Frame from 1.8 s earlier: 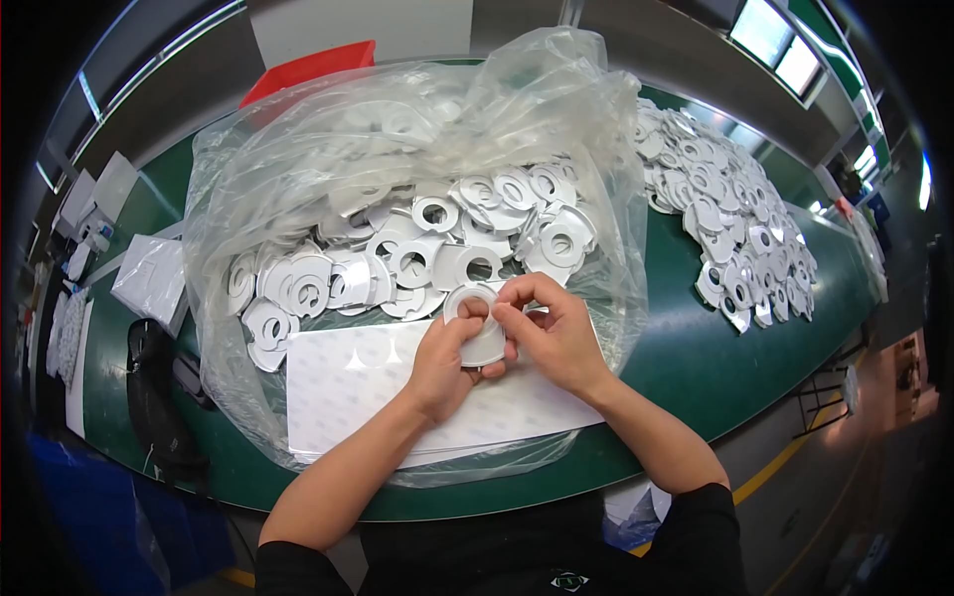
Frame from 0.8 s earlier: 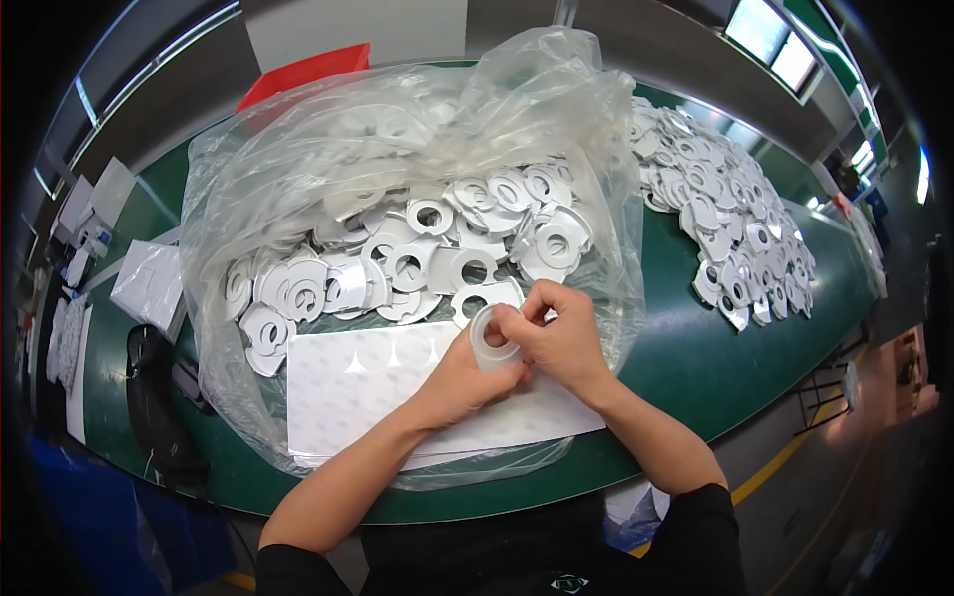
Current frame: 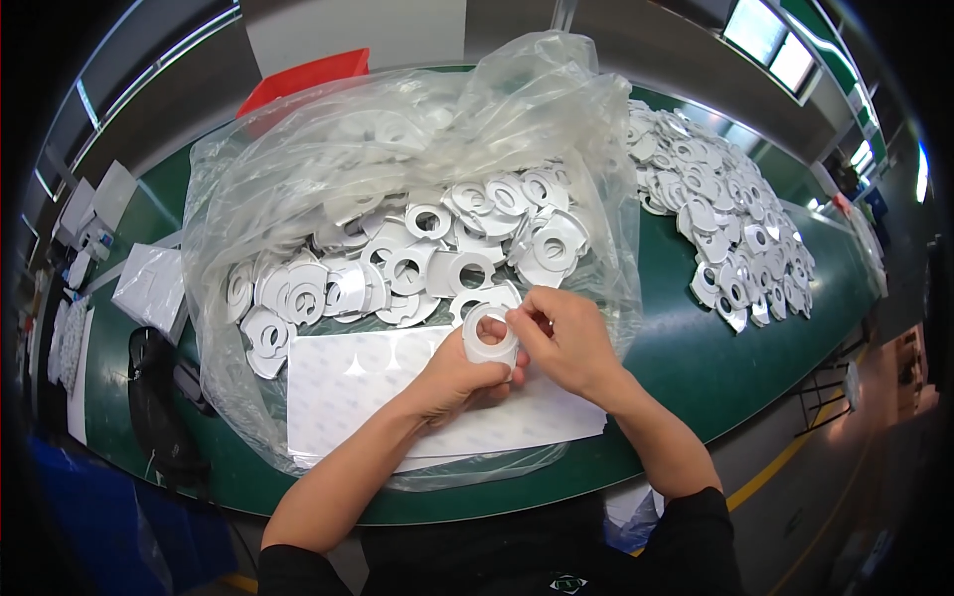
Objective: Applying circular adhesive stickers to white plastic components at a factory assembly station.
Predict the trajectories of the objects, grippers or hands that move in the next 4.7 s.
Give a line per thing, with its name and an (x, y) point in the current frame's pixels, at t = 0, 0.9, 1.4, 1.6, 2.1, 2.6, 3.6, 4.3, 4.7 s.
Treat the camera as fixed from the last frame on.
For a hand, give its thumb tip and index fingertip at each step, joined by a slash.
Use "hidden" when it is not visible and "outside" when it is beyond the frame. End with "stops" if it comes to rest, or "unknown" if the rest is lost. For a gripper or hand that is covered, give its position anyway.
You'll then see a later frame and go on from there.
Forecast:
white plastic component: (483, 297) (488, 300) (445, 309) (448, 315) (464, 317) (477, 333) stops
translucent ring sticker: hidden hidden hidden hidden (515, 386) (484, 315) (476, 319) stops
left hand: (508, 371)/(514, 336) (484, 330)/(468, 321) (397, 279)/(445, 285) (392, 284)/(447, 301) (416, 289)/(471, 293) (428, 294)/(502, 311) (428, 293)/(500, 320) (427, 295)/(488, 320) (425, 294)/(507, 320)
right hand: (512, 317)/(525, 327) (539, 362)/(539, 344) (516, 400)/(504, 360) (519, 397)/(508, 358) (527, 413)/(530, 397) (513, 308)/(514, 313) (498, 321)/(502, 326) (497, 325)/(504, 316) (507, 317)/(500, 303)

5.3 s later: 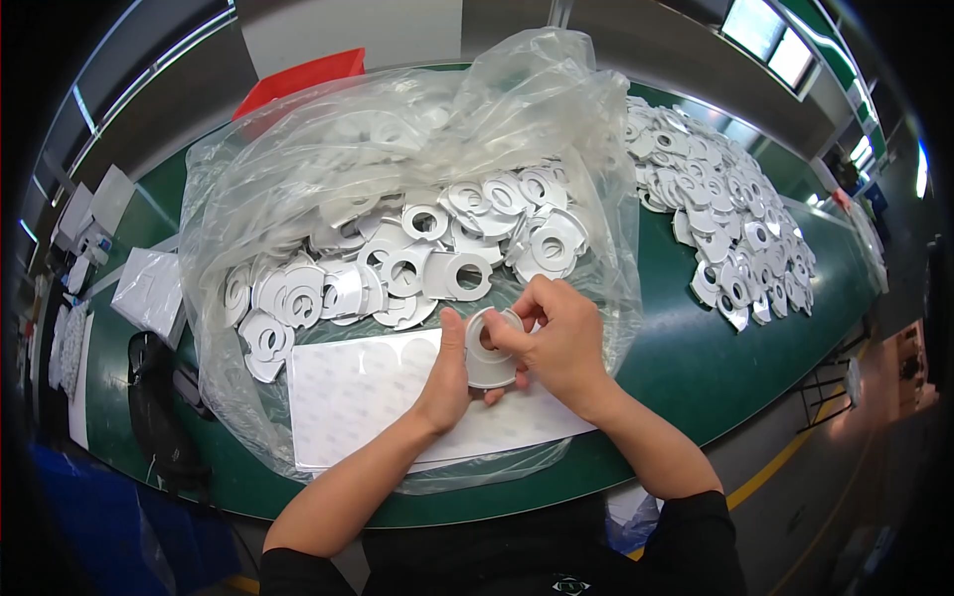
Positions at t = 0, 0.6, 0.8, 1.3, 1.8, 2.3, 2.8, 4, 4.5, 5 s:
white plastic component: (458, 276) (458, 276) (458, 276) (458, 276) (430, 271) (464, 324) (470, 330) (475, 337) (476, 337) (482, 344)
translucent ring sticker: hidden hidden hidden hidden hidden hidden (547, 342) (477, 320) (475, 320) (482, 327)
left hand: (437, 303)/(517, 338) (434, 289)/(508, 340) (444, 292)/(513, 342) (439, 297)/(455, 268) (455, 296)/(440, 279) (424, 293)/(469, 321) (428, 294)/(497, 305) (435, 295)/(500, 327) (482, 330)/(502, 329) (488, 338)/(504, 332)
right hand: (494, 323)/(525, 324) (510, 322)/(527, 319) (507, 312)/(525, 319) (692, 210)/(684, 194) (523, 419)/(524, 401) (523, 417)/(527, 405) (556, 374)/(563, 371) (501, 326)/(505, 329) (498, 328)/(505, 327) (509, 319)/(501, 305)

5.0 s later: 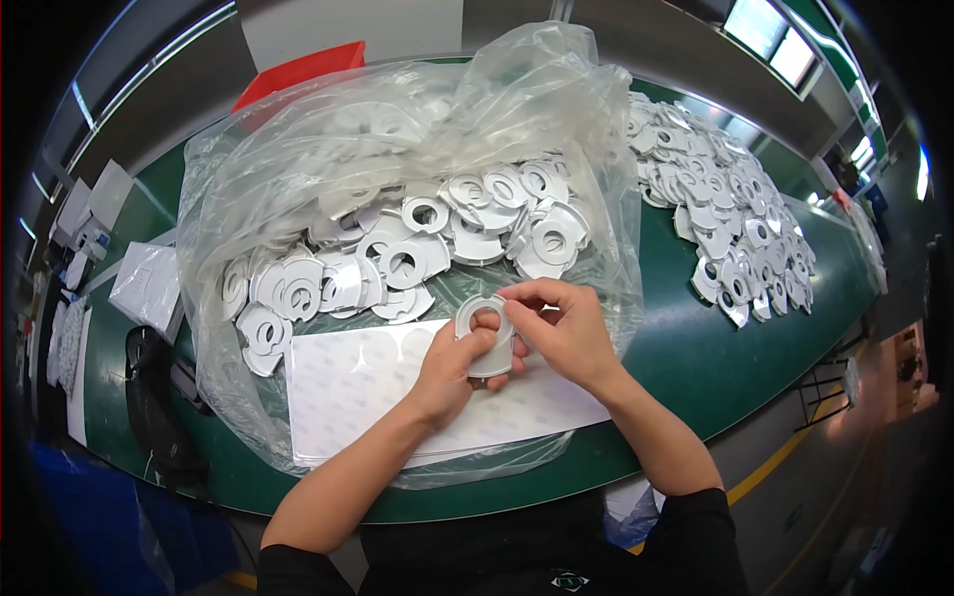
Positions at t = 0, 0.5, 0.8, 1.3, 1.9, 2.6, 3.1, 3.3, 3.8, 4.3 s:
white plastic component: (484, 337) (493, 344) (499, 347) (492, 345) (691, 127) hidden hidden hidden hidden hidden
white plastic component: (298, 288) (298, 288) (298, 288) (298, 288) (298, 288) (306, 279) (402, 302) (449, 315) (468, 313) (471, 321)
translucent ring sticker: hidden hidden hidden hidden hidden hidden hidden hidden (550, 299) (473, 305)
left hand: (489, 332)/(506, 326) (482, 313)/(524, 336) (443, 293)/(529, 335) (433, 285)/(515, 338) (463, 291)/(463, 270) (318, 289)/(291, 267) (380, 261)/(390, 294) (398, 274)/(451, 296) (426, 283)/(490, 292) (429, 286)/(496, 310)
right hand: (510, 312)/(502, 298) (508, 307)/(519, 314) (491, 325)/(528, 321) (515, 323)/(526, 315) (708, 204)/(687, 186) (520, 360)/(532, 330) (519, 361)/(526, 339) (518, 366)/(523, 354) (559, 320)/(562, 314) (498, 310)/(499, 312)

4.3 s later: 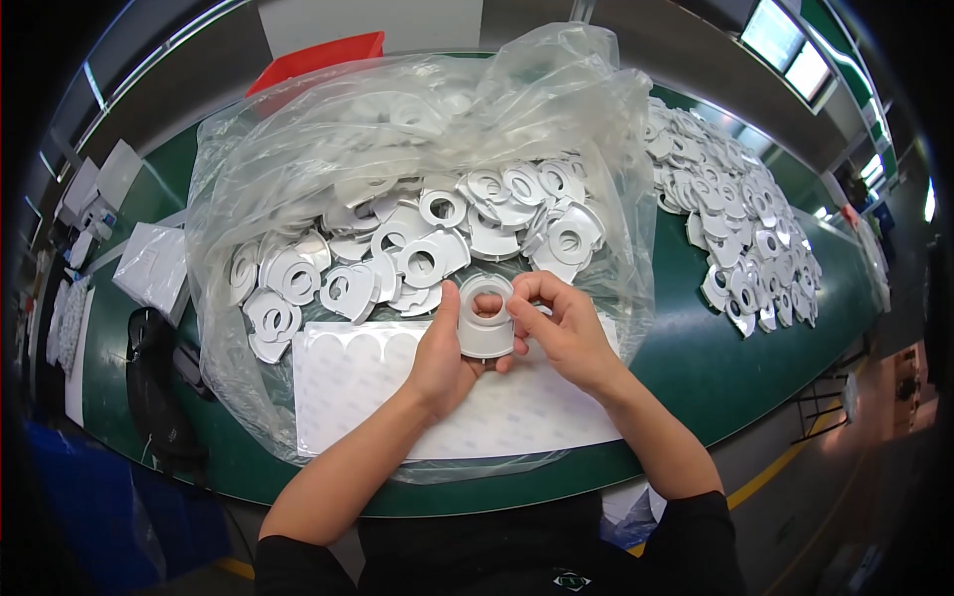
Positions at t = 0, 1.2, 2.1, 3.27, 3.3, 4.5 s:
white plastic component: (486, 316) (487, 316) (497, 326) (501, 333) (502, 333) hidden
left hand: (444, 278)/(510, 306) (470, 286)/(507, 310) (502, 319)/(521, 319) (448, 274)/(522, 330) (449, 274)/(523, 332) (384, 288)/(347, 274)
right hand: (512, 306)/(513, 308) (508, 307)/(511, 305) (523, 305)/(520, 302) (528, 313)/(545, 321) (527, 310)/(545, 320) (604, 266)/(601, 252)

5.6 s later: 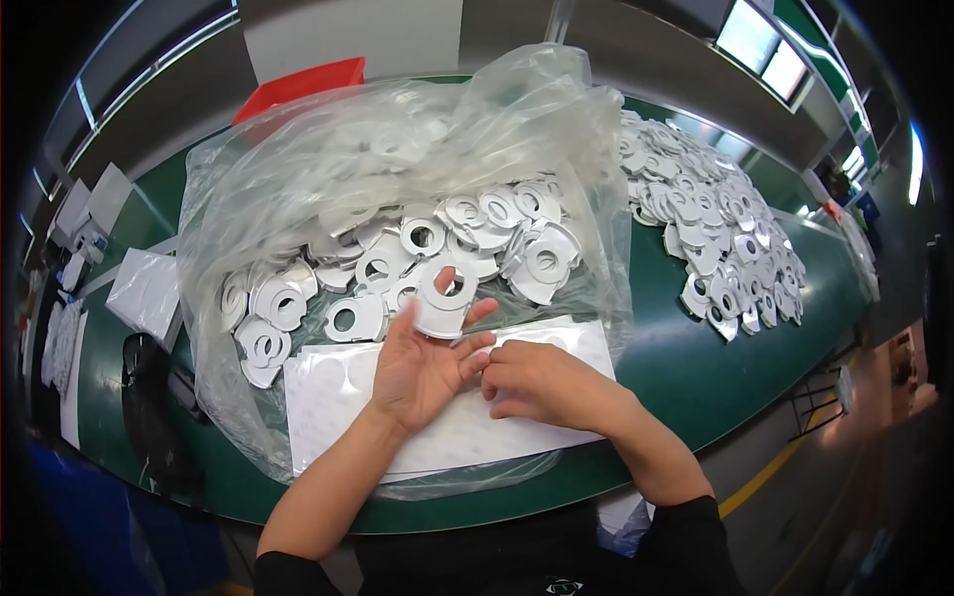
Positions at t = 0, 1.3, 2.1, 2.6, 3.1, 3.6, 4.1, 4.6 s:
white plastic component: (444, 301) (476, 334) (471, 337) (472, 338) (470, 339) (468, 340) (483, 351) (489, 363)
left hand: (419, 305)/(456, 277) (442, 308)/(490, 310) (431, 307)/(492, 324) (432, 309)/(491, 325) (477, 330)/(493, 332) (473, 334)/(487, 329) (493, 349)/(506, 342) (445, 319)/(515, 355)
right hand: (503, 414)/(500, 395) (512, 315)/(520, 304) (499, 321)/(508, 313) (498, 323)/(507, 315) (493, 328)/(507, 323) (515, 319)/(516, 300) (509, 325)/(505, 321) (492, 335)/(528, 337)

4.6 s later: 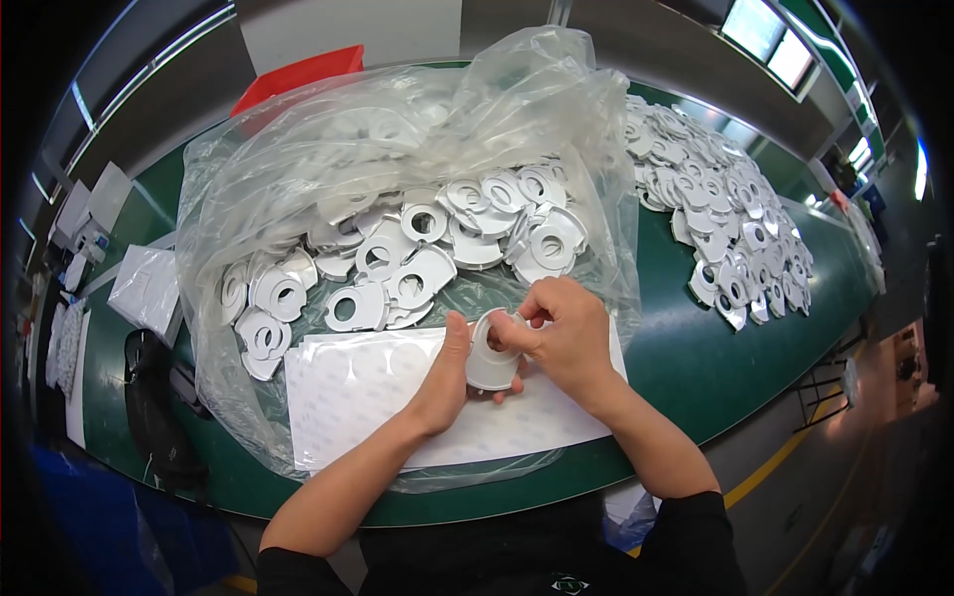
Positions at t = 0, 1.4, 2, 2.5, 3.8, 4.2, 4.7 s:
white plastic component: (355, 307) (359, 305) (383, 299) (469, 327) (475, 336) stops
left hand: (448, 307)/(521, 343) (363, 311)/(344, 269) (378, 304)/(358, 301) (422, 291)/(482, 303) (429, 293)/(500, 321) stops
right hand: (496, 323)/(533, 325) (707, 205)/(695, 195) (513, 434)/(511, 417) (516, 438)/(517, 425) (498, 320)/(501, 326) stops

